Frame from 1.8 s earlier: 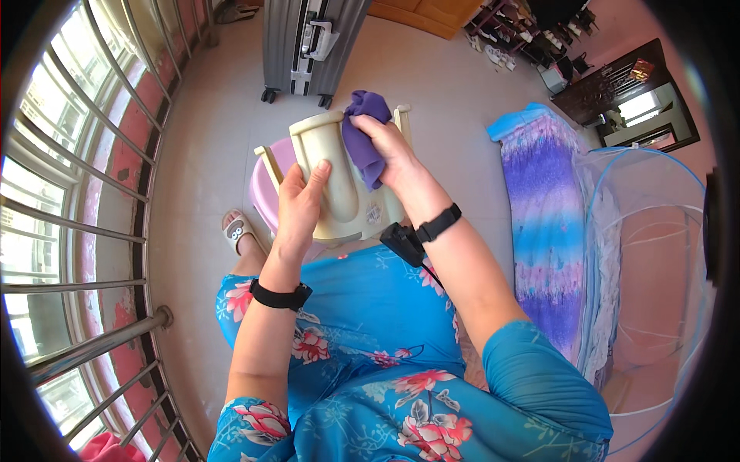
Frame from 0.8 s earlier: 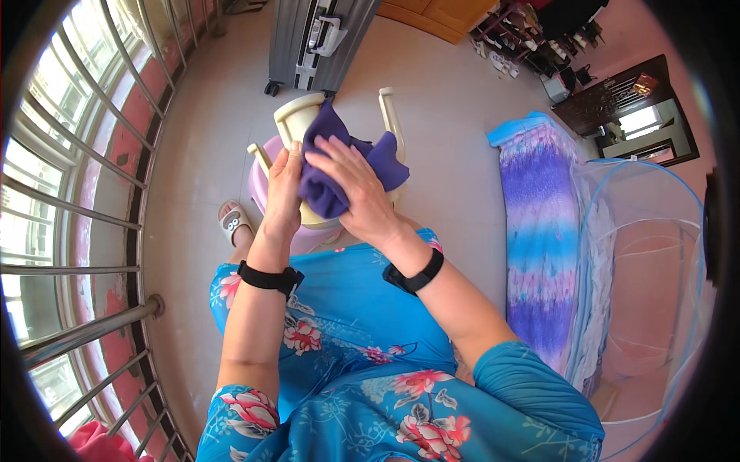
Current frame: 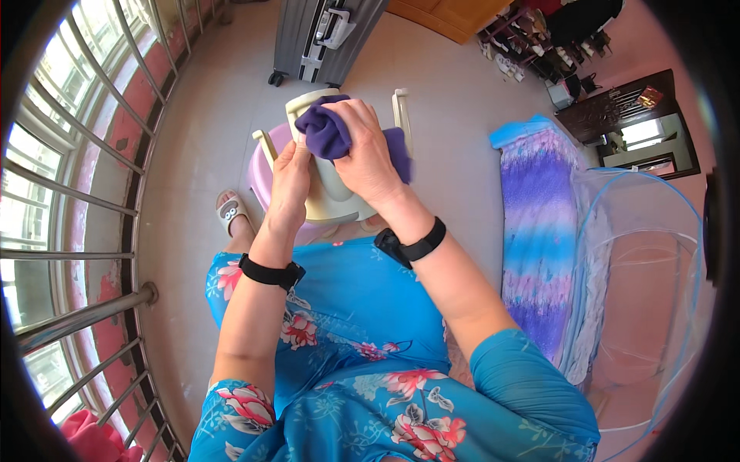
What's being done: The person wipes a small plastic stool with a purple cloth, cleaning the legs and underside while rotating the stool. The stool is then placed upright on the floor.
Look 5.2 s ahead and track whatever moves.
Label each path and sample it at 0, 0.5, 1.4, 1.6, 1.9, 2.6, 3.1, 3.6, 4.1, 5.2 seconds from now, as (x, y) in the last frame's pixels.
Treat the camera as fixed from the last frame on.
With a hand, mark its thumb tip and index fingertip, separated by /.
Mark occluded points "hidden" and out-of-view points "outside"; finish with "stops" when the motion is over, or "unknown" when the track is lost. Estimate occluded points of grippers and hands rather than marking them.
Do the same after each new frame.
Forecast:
cream stool with grey strawberry seat: (332, 176) (337, 178) (339, 167) (345, 176) (336, 183) (322, 169) (316, 170) (323, 164) (317, 167) (323, 149)
purple cloth: (335, 132) (354, 153) (351, 187) (337, 139) (332, 158) (308, 111) (321, 118) (370, 113) (349, 111) (406, 187)
left hand: (302, 132)/(319, 133) (305, 134)/(325, 138) (312, 139)/(328, 141) (324, 141)/(336, 135) (347, 162)/(344, 147) (358, 161)/(346, 138) (364, 162)/(354, 144) (360, 155)/(349, 148) (354, 157)/(347, 151) (273, 120)/(305, 129)
right hand: (328, 140)/(323, 111) (368, 155)/(351, 135) (356, 191)/(330, 175) (348, 138)/(327, 123) (354, 163)/(328, 146) (320, 121)/(320, 94) (318, 122)/(320, 91) (350, 76)/(362, 61) (329, 101)/(347, 89) (422, 184)/(414, 167)

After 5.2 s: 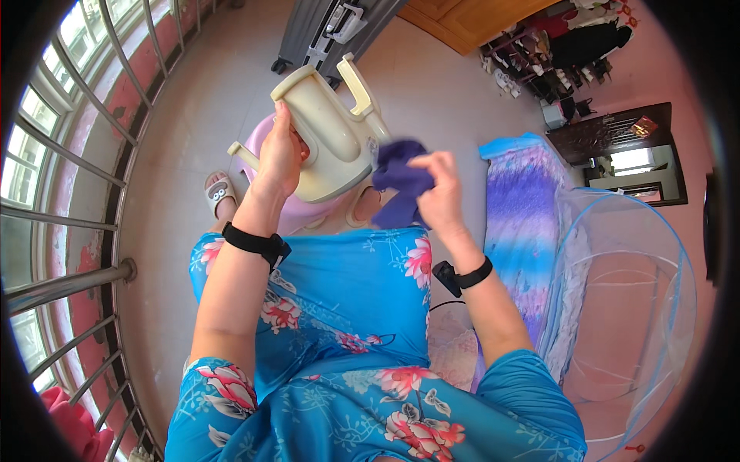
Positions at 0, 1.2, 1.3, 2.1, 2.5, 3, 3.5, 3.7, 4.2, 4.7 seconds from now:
cream stool with grey strawberry seat: (325, 135) (311, 118) (311, 113) (322, 84) (322, 86) (291, 86) (299, 87) (307, 104) (313, 96) (325, 87)
purple cloth: (401, 181) (408, 154) (406, 154) (380, 181) (371, 171) (405, 84) (359, 118) (373, 81) (357, 148) (378, 179)
left hand: (280, 101)/(309, 114) (227, 97)/(254, 87) (221, 99)/(249, 85) (237, 105)/(255, 89) (248, 113)/(289, 101) (209, 110)/(240, 86) (217, 112)/(247, 92) (230, 106)/(262, 89) (229, 105)/(260, 93) (250, 92)/(286, 78)
right hand: (417, 180)/(412, 162) (436, 138)/(432, 131) (436, 137)/(430, 130) (419, 119)/(386, 113) (404, 116)/(378, 108) (376, 148)/(365, 121) (339, 160)/(322, 148) (361, 118)/(351, 87) (348, 194)/(336, 173) (415, 128)/(397, 137)

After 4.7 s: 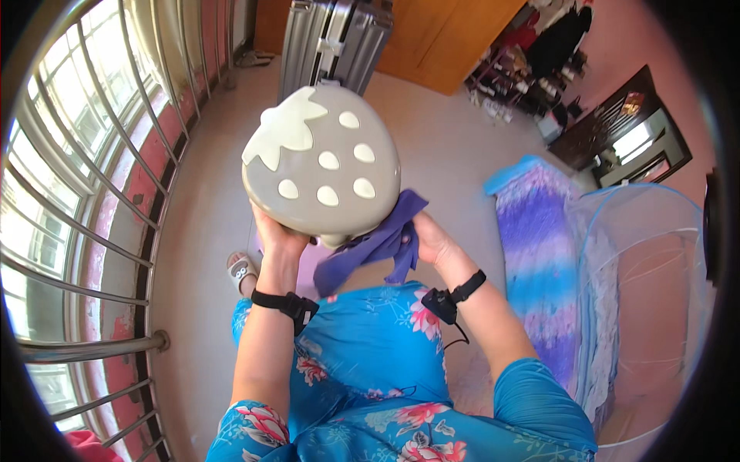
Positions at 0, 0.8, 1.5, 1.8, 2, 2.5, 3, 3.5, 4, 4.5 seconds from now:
cream stool with grey strawberry seat: (323, 162) (426, 220) stops
purple cloth: (376, 246) (412, 257) (418, 261) (430, 231) (394, 214) (395, 206) (358, 261) (358, 216) (432, 225) (534, 113)
pink plastic stool: (312, 266) (312, 266) (313, 236) (329, 223) (348, 215) stops
left hand: (250, 185)/(280, 167) (269, 221)/(266, 225) (270, 242)/(270, 258) (294, 236)/(288, 251) (313, 235)/(305, 248) (317, 227)/(315, 240) (319, 220)/(322, 226) (319, 216)/(329, 222) (335, 193)/(350, 207) (364, 3)/(357, 29)
right hand: (400, 193)/(386, 204) (438, 230)/(434, 233) (438, 238)/(430, 239) (457, 211)/(444, 210) (400, 220)/(387, 204) (399, 197)/(395, 194) (360, 261)/(349, 263) (348, 200)/(342, 218) (426, 184)/(408, 209) (538, 86)/(514, 94)

